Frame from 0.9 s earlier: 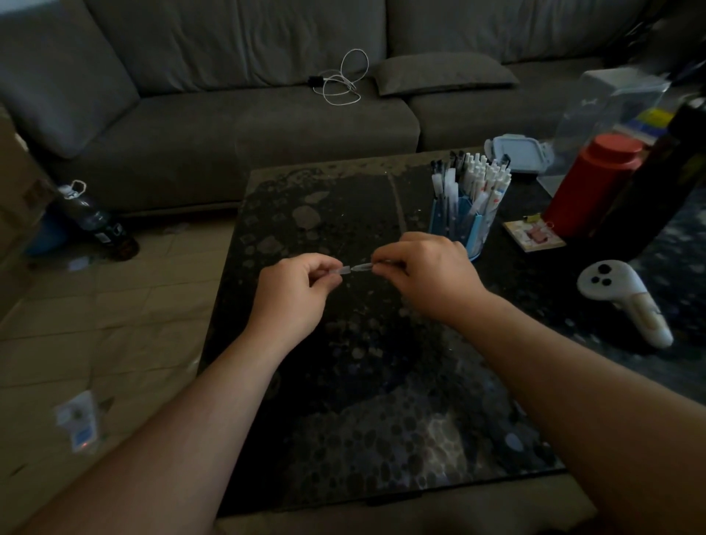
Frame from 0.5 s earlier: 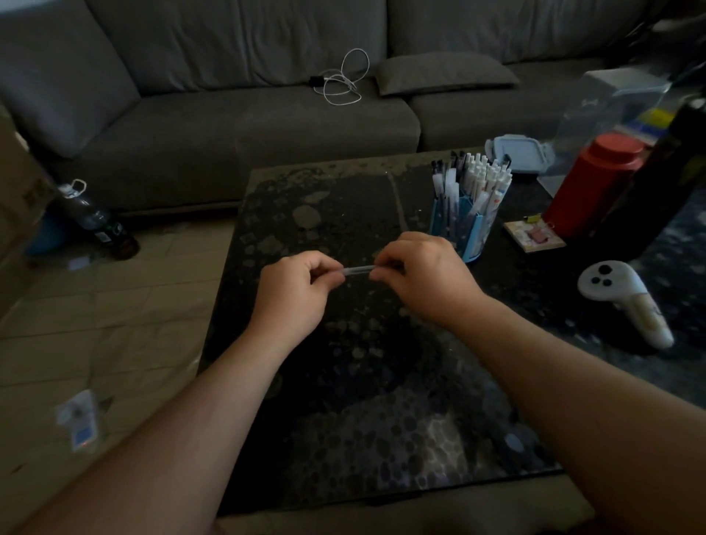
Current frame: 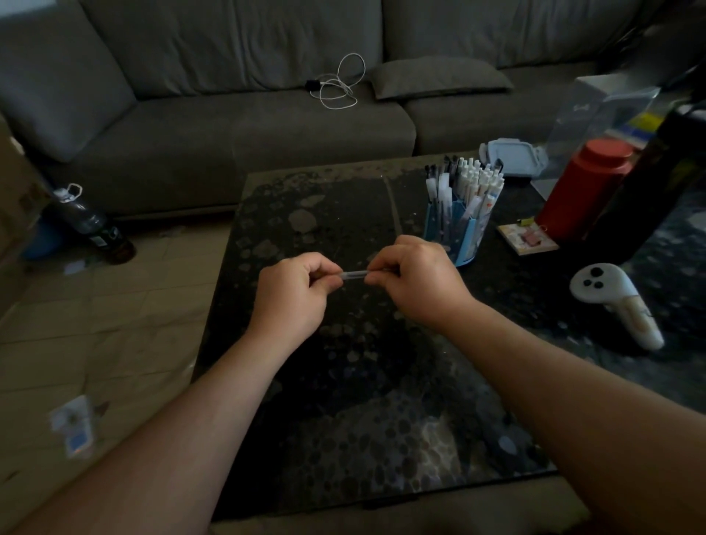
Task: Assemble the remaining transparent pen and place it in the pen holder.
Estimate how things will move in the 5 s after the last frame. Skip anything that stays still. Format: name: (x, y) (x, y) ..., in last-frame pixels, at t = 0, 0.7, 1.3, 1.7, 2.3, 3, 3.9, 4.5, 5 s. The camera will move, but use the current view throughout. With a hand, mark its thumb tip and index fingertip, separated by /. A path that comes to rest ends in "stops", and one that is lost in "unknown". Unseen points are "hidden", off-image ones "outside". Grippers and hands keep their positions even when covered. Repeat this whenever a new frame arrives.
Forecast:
transparent capped pen: (360, 275) (374, 249) (468, 197) (469, 200) hidden hidden hidden hidden hidden
transparent pen: hidden hidden (270, 317) (270, 317) (283, 299) (330, 303) (359, 267) (355, 276) (365, 279)
small clear pen cap: hidden (260, 306) (260, 306) (260, 306) (278, 301) (298, 295) (332, 274) (341, 278) (353, 280)
left hand: (336, 274)/(341, 269) (350, 270)/(351, 248) (364, 280)/(370, 266) (373, 296)/(383, 287) (291, 300)/(283, 292) (311, 298)/(313, 289) (330, 282)/(331, 269) (335, 280)/(340, 271) (345, 286)/(348, 278)
right hand: (369, 275)/(366, 269) (379, 248)/(374, 241) (462, 193)/(461, 200) (453, 206)/(474, 169) (341, 305)/(325, 278) (302, 355)/(312, 327) (374, 265)/(363, 262) (361, 273)/(354, 269) (369, 275)/(360, 273)

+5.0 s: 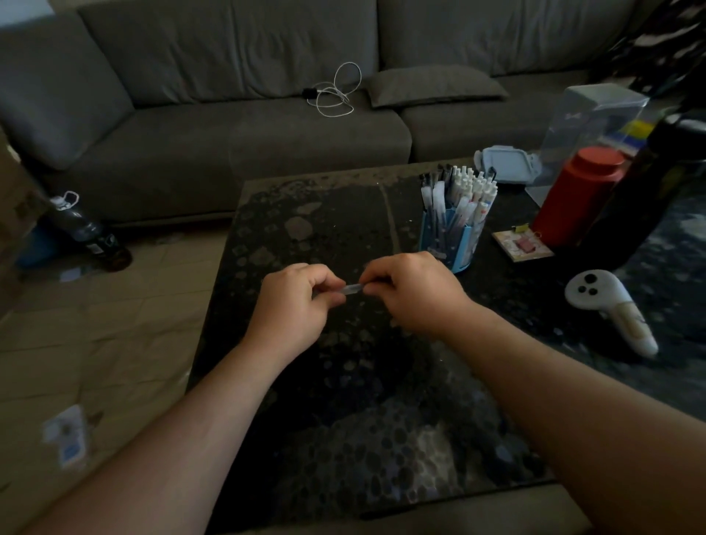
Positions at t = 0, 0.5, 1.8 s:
transparent pen: (360, 288) (484, 171) (466, 211)
small clear pen cap: (347, 289) (496, 140) hidden
left hand: (340, 295)/(344, 286) (360, 288)/(357, 280) (370, 297)/(373, 293)
right hand: (365, 284)/(355, 281) (484, 155)/(484, 151) (463, 199)/(461, 193)

